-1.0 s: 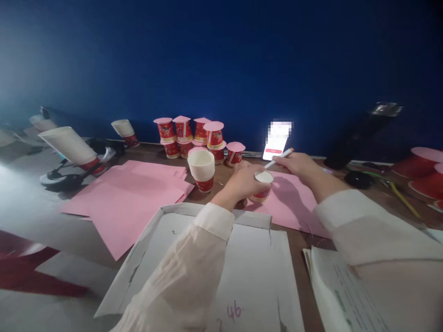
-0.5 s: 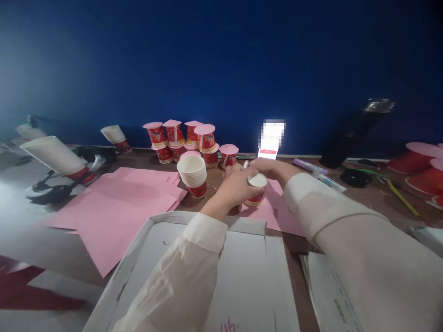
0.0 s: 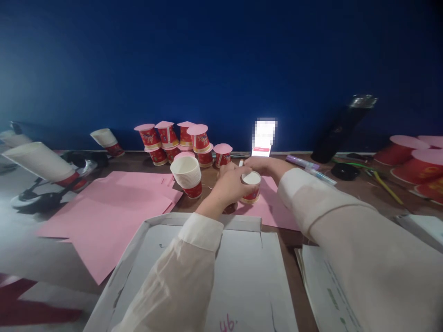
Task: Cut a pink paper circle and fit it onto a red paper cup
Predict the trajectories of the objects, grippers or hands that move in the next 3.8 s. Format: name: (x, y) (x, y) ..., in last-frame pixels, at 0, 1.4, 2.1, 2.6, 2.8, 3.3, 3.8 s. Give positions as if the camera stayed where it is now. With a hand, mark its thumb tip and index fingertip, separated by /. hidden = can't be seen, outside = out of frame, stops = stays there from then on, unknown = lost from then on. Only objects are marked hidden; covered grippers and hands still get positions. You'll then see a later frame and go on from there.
red paper cup with white base: (251, 187) (250, 187) (246, 168) (233, 167) stops
white marker pen: hidden (274, 176) (304, 181) (295, 181) (295, 182) (292, 183) (290, 183)
left hand: (256, 185)/(252, 172) (257, 186)/(253, 175) (244, 166)/(235, 152) (237, 166)/(228, 153) (235, 169)/(228, 158) (232, 167)/(223, 156) (235, 164)/(225, 154)

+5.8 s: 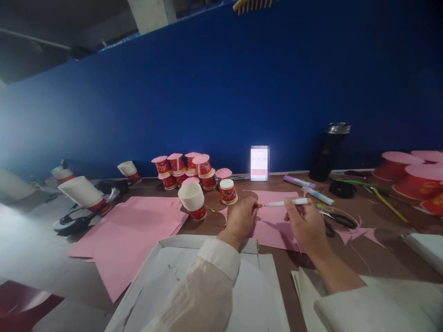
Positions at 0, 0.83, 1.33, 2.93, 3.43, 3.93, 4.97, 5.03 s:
white marker pen: (286, 203) (280, 204) (279, 207) (216, 202) stops
black-handled scissors: (334, 219) (334, 219) (334, 219) hidden (317, 216) (311, 207) (314, 194) (314, 193)
left hand: (255, 209)/(258, 206) (262, 209)/(264, 211) (260, 211)/(263, 214) (242, 209)/(243, 213) (246, 217)/(239, 213) (241, 216)/(241, 214) (243, 218)/(242, 217) (245, 216)/(241, 216)
right hand: (285, 197)/(287, 208) (277, 199)/(282, 218) (275, 202)/(277, 214) unknown

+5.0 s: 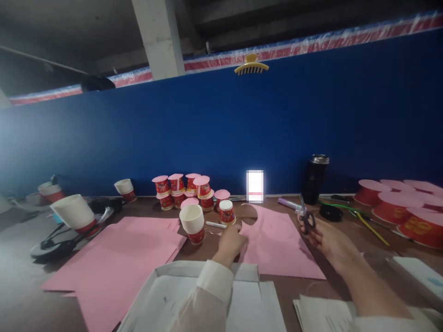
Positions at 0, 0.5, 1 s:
black-handled scissors: (306, 217) (318, 224) (305, 227)
pink paper sheet with circular cutout: (276, 242) (263, 201) (277, 202)
left hand: (244, 240)/(240, 239) (245, 213)/(239, 223) (264, 222)/(257, 223)
right hand: (305, 217)/(301, 216) (302, 220)/(305, 216) (291, 218)/(292, 214)

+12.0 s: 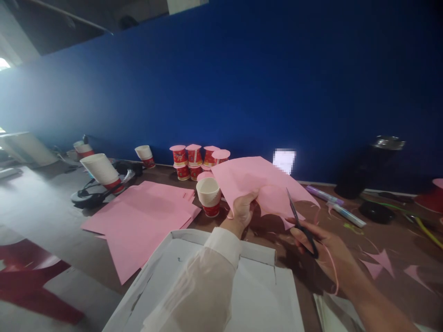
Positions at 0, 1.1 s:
left hand: (259, 188)/(253, 180) (261, 189)/(257, 188)

